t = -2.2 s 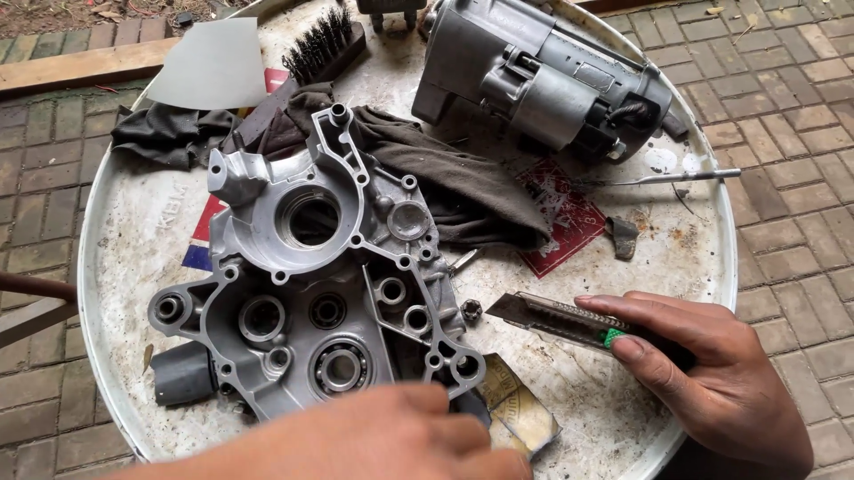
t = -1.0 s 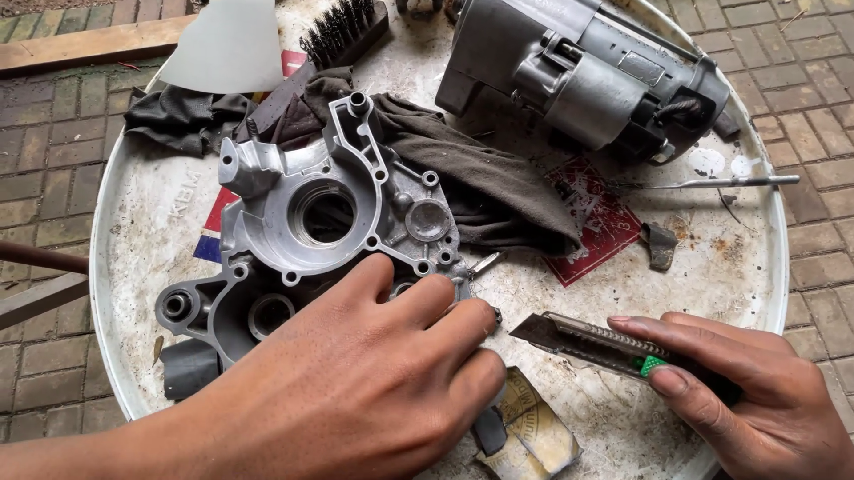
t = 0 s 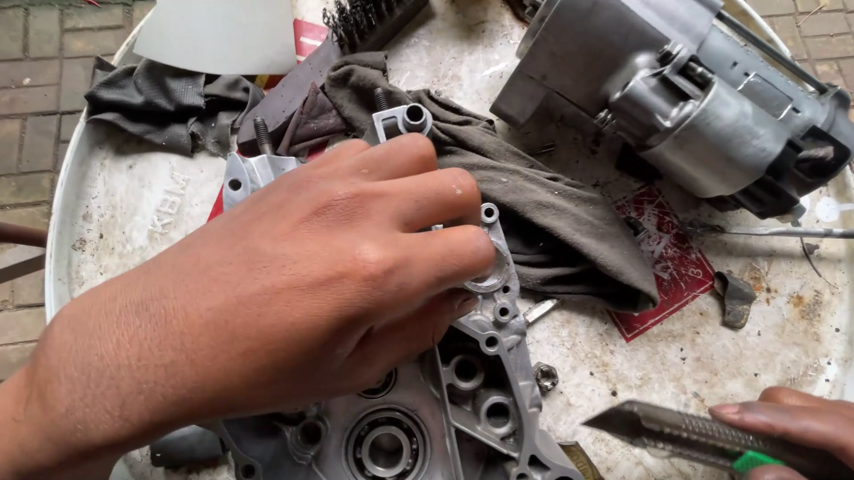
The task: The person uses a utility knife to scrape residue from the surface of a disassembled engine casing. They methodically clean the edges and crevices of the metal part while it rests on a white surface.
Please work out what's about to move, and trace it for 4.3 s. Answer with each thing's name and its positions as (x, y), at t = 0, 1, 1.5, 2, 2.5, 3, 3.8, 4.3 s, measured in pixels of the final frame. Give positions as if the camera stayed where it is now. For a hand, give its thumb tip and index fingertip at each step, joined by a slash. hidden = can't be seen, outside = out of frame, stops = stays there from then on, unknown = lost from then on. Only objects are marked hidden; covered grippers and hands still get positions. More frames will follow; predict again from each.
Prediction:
utility knife with green slider: (714, 444) hidden hidden (633, 381) (715, 280) (669, 188) (629, 226) (613, 217)
aluminium engine casing half: (371, 327) (359, 316) (354, 323) (359, 333) (356, 331) (346, 334) stops
left hand: (474, 293)/(428, 294) (441, 275)/(402, 285) (434, 281)/(395, 288) (443, 299)/(394, 306) (440, 247)/(432, 266) (417, 195)/(381, 201) (407, 191)/(307, 212) (424, 247)/(369, 230)

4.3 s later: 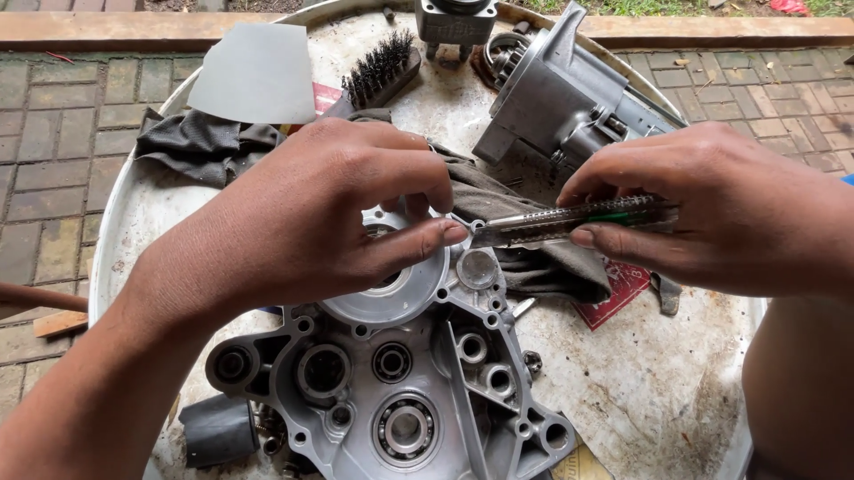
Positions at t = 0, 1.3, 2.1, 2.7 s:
utility knife with green slider: (576, 223) (643, 333) (631, 243) (617, 267)
aluminium engine casing half: (387, 324) (387, 325) (393, 313) (412, 312)
left hand: (459, 235)/(419, 226) (457, 264)/(400, 248) (459, 275)/(418, 274) (408, 250)/(428, 270)
right hand: (580, 243)/(570, 214) (633, 342)/(602, 308) (610, 268)/(601, 237) (621, 270)/(603, 265)

